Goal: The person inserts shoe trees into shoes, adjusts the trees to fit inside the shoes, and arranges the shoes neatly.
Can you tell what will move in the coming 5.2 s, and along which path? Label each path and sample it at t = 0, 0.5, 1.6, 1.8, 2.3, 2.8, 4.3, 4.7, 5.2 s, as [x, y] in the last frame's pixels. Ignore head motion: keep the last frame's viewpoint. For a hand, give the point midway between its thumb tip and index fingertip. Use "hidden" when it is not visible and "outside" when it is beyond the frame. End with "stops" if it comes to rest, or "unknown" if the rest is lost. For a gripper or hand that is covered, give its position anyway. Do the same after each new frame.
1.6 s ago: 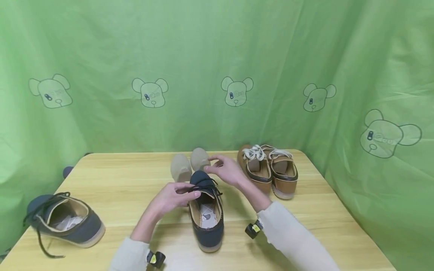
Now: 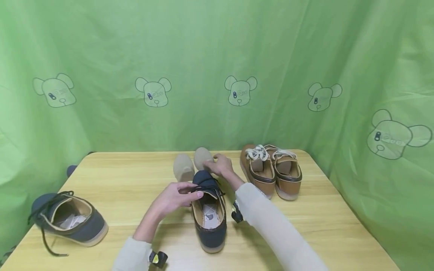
beige shoe tree: [204, 160] [207, 161] [213, 165] [214, 165] [214, 165] [217, 167] [222, 165] [225, 170] [226, 170]
right hand: [221, 159] [226, 161] [232, 167] [233, 168] [233, 164] [233, 164] [238, 163] [241, 167] [245, 167]

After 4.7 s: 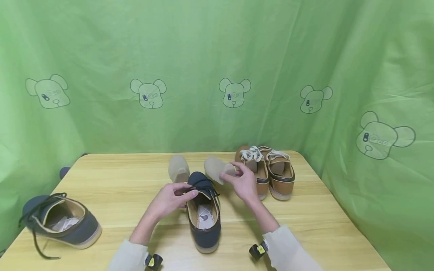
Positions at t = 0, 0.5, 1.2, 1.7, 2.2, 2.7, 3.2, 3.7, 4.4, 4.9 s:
beige shoe tree: [219, 170] [220, 170] [221, 171] [222, 171] [223, 170] [221, 174] [219, 183] [221, 186] [222, 199] [217, 204]
right hand: [236, 167] [239, 168] [240, 168] [243, 167] [245, 166] [245, 168] [243, 173] [245, 175] [244, 184] [237, 190]

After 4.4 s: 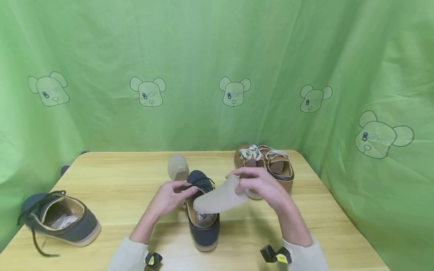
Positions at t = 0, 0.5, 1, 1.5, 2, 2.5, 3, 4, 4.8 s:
beige shoe tree: [221, 197] [216, 202] [211, 203] [209, 203] [206, 203] [204, 205] stops
right hand: [243, 182] [236, 188] [230, 192] [224, 194] [220, 193] [217, 196] [220, 198] [218, 190] [219, 192]

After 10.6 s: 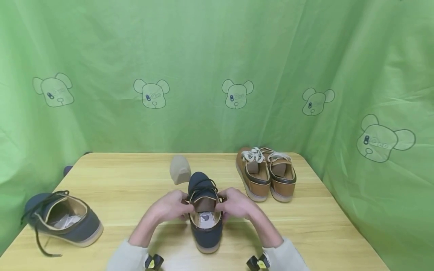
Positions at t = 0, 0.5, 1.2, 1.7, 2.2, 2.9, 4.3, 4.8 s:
navy lace-up shoe: [205, 213] [206, 210] [197, 200] [180, 192] [157, 184] [146, 187] [147, 191] [149, 183]
beige shoe tree: [205, 205] [206, 202] [198, 194] [181, 185] [159, 177] [148, 180] [148, 185] [150, 177]
left hand: [204, 209] [204, 204] [196, 191] [178, 181] [154, 170] [145, 172] [149, 192] [149, 183]
right hand: [225, 205] [228, 203] [220, 195] [203, 185] [181, 179] [172, 176] [167, 187] [169, 182]

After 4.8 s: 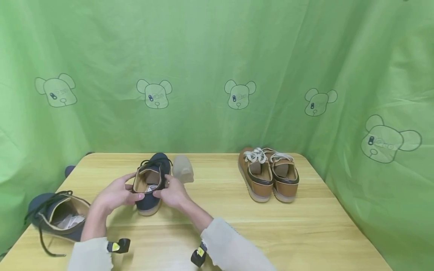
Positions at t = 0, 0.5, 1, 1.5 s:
navy lace-up shoe: [151, 184] [154, 177] stops
left hand: [152, 184] [156, 176] stops
right hand: [172, 182] [174, 174] stops

